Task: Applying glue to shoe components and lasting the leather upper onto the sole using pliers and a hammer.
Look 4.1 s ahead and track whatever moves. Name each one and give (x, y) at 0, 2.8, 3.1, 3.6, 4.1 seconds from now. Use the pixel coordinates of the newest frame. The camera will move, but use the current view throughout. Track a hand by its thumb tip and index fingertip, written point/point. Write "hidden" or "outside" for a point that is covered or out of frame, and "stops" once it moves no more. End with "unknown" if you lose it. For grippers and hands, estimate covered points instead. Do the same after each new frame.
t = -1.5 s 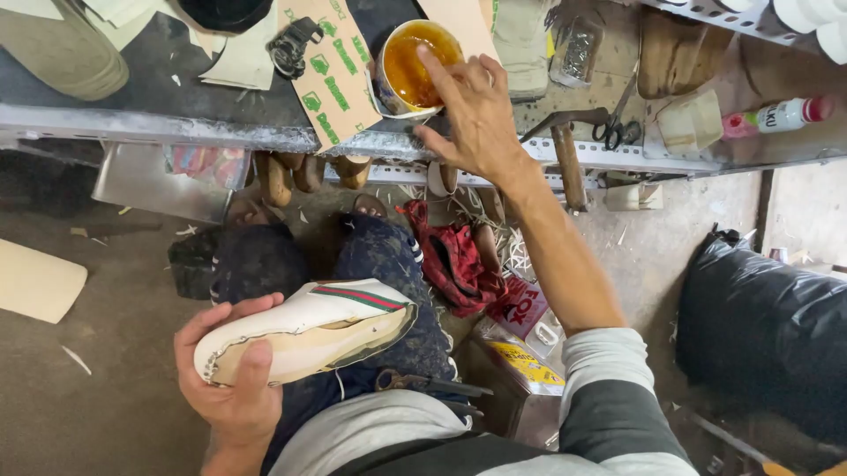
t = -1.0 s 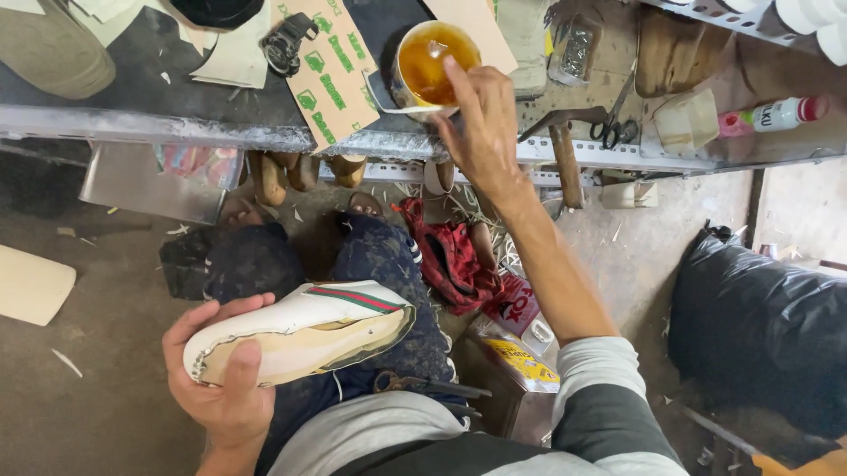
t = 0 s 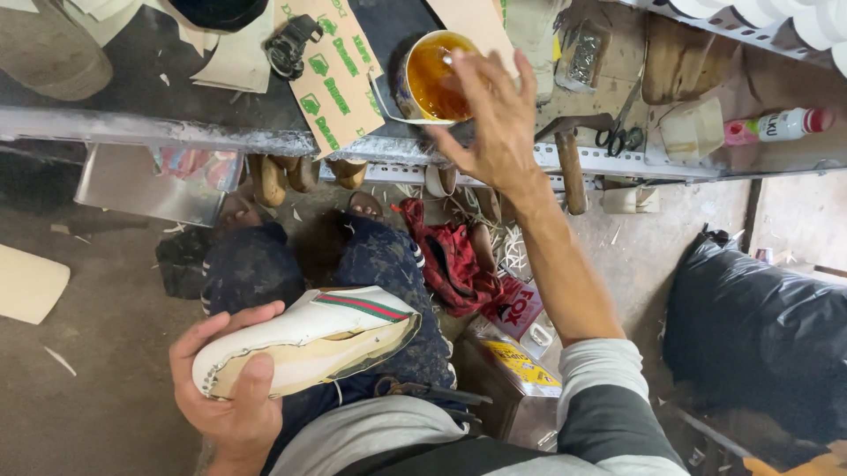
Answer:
white striped loafer with loose upper edge: (308, 341) hidden (333, 256) (336, 262) (335, 270)
right hand: (425, 121)/(460, 56) (446, 272)/(441, 265) (438, 145)/(470, 72) (416, 123)/(434, 61) (453, 175)/(472, 123)

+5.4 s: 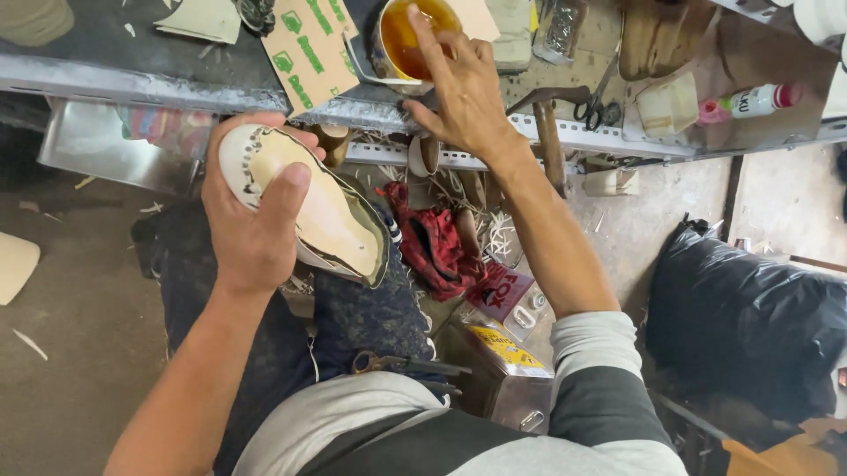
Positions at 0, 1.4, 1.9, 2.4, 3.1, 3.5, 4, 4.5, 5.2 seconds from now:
white striped loafer with loose upper edge: (307, 202) (301, 203) (316, 189) (330, 193) (330, 203) (322, 203) (305, 201) (299, 200) (345, 182)
round cup of amber glue: (417, 42) (425, 39) (427, 25) (420, 26) (420, 26) (420, 26) (410, 33) (417, 49) (417, 49)
left hand: (297, 164)/(281, 126) (277, 171)/(263, 132) (298, 167)/(282, 125) (321, 182)/(299, 136) (320, 193)/(295, 144) (316, 196)/(293, 146) (297, 193)/(275, 142) (290, 193)/(269, 141) (343, 110)/(334, 106)
right hand: (401, 99)/(422, 19) (424, 77)/(430, 31) (426, 82)/(484, 29) (418, 88)/(455, 5) (435, 109)/(488, 71) (425, 95)/(492, 32) (385, 78)/(409, 4) (444, 64)/(497, 5) (428, 217)/(422, 223)

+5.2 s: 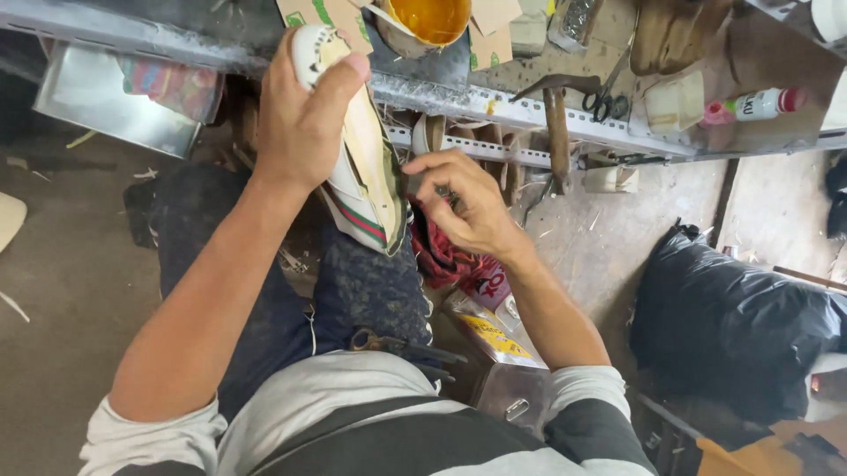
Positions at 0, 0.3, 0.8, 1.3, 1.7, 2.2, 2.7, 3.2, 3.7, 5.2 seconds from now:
white striped loafer with loose upper edge: (352, 143) (371, 154) (368, 159) (341, 194) (340, 311) (337, 323) (339, 319) (334, 321) (323, 331) (302, 311)
dark metal lasting pliers: (401, 350) (401, 350) (401, 350) (401, 350) (401, 350) (401, 350) (401, 350) (401, 350) (401, 350) (426, 353)
left hand: (355, 65)/(345, 62) (380, 75)/(366, 44) (373, 79)/(351, 22) (346, 169)/(327, 120) (346, 390)/(284, 323) (362, 414)/(310, 376) (361, 411)/(314, 377) (364, 408)/(299, 351) (349, 413)/(280, 329) (333, 277)/(308, 217)
right hand: (433, 189)/(426, 194) (431, 198)/(429, 210) (430, 222)/(425, 229) (422, 264)/(418, 268) (415, 289)/(410, 288) (397, 310)/(403, 310) (391, 318)/(391, 321) (373, 361)/(388, 296) (374, 319)/(367, 292) (439, 349)/(406, 348)

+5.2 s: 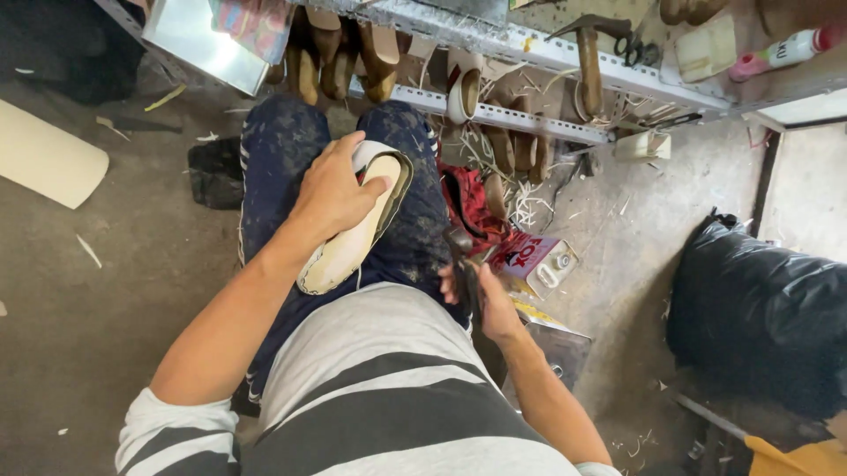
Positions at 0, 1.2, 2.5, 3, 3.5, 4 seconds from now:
white striped loafer with loose upper edge: (355, 218) (377, 237) (368, 168) (360, 162) (366, 185) (362, 180)
dark metal lasting pliers: (466, 271) (455, 239) (409, 228) (400, 221) (404, 241) (411, 250)
left hand: (385, 183)/(363, 133) (393, 254)/(350, 178) (382, 194)/(351, 117) (371, 194)/(346, 118) (370, 226)/(339, 140) (383, 195)/(352, 137)
right hand: (478, 266)/(446, 270) (458, 263)/(454, 217) (404, 249)/(405, 251) (401, 238)/(403, 234) (405, 257)/(410, 258) (421, 265)/(412, 256)

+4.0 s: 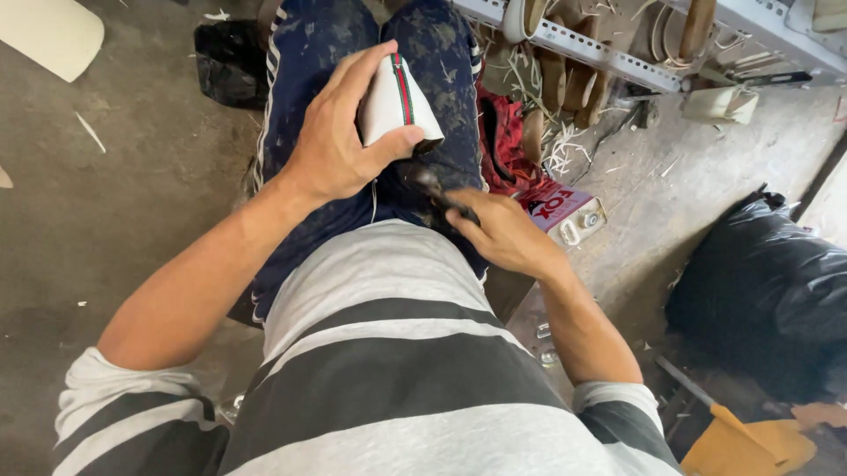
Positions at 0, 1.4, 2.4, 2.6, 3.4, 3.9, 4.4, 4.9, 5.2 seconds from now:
white striped loafer with loose upper edge: (397, 106) (401, 86) (378, 74) (376, 73) (364, 67) (375, 65) (384, 64) (399, 103) (403, 123)
white striped loafer, fully lasted: (524, 17) (670, 209) (543, 180) (529, 177) (547, 154) (585, 98) outside outside outside
dark metal lasting pliers: (439, 196) (461, 197) stops
wooden-handled hammer: (699, 21) (699, 21) (699, 21) (699, 21) (699, 21) (699, 21) (699, 21) (699, 21) outside
left hand: (420, 131)/(391, 45) (473, 130)/(489, 49) (473, 125)/(489, 42) (472, 124)/(486, 35) (449, 73)/(474, 40) (444, 67)/(447, 84) (397, 44)/outside (419, 56)/(413, 19) (430, 60)/(428, 31)
right hand: (448, 214)/(438, 199) (614, 190)/(591, 144) (538, 203)/(542, 175) (529, 205)/(539, 173) (555, 177)/(558, 135) (583, 130)/(553, 96) (514, 21)/outside (562, 13)/(559, 5) outside

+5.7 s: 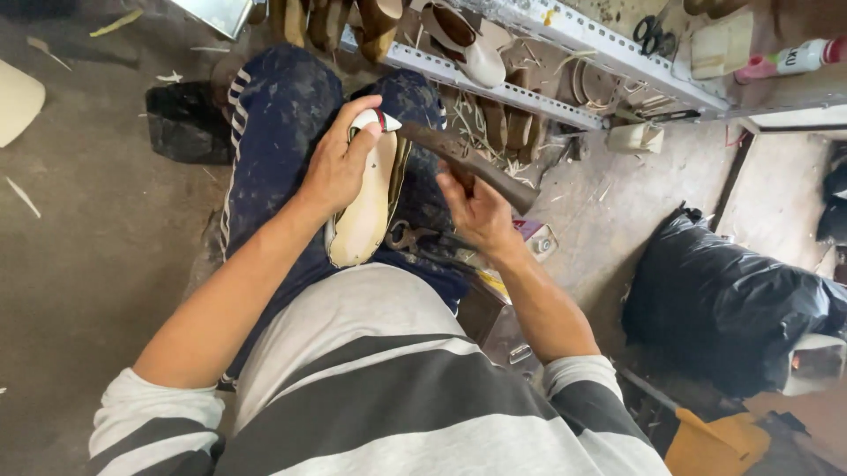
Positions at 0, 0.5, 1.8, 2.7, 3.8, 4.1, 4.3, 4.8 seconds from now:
white striped loafer with loose upper edge: (367, 189) (362, 191) (355, 138) (343, 121) (340, 111) (345, 110) (348, 109) (355, 83)
dark metal lasting pliers: (426, 246) (426, 246) (426, 246) (439, 248) (381, 169) (380, 164) (383, 157) (389, 114)
wooden-handled hammer: (463, 169) (439, 156) (611, 30) (593, 63) stops
left hand: (375, 124)/(380, 95) (362, 126)/(373, 95) (350, 174)/(350, 95) (324, 146)/(312, 89) (333, 117)/(339, 107) (330, 118)/(344, 108) (344, 135)/(342, 96) (348, 101)/(347, 61)
right hand: (437, 175)/(443, 178) (412, 172)/(426, 175) (599, 35)/(612, 15) (435, 261)/(443, 257) (390, 203)/(392, 179) (392, 203)/(388, 192) (402, 197)/(398, 177) (402, 163)/(408, 167)

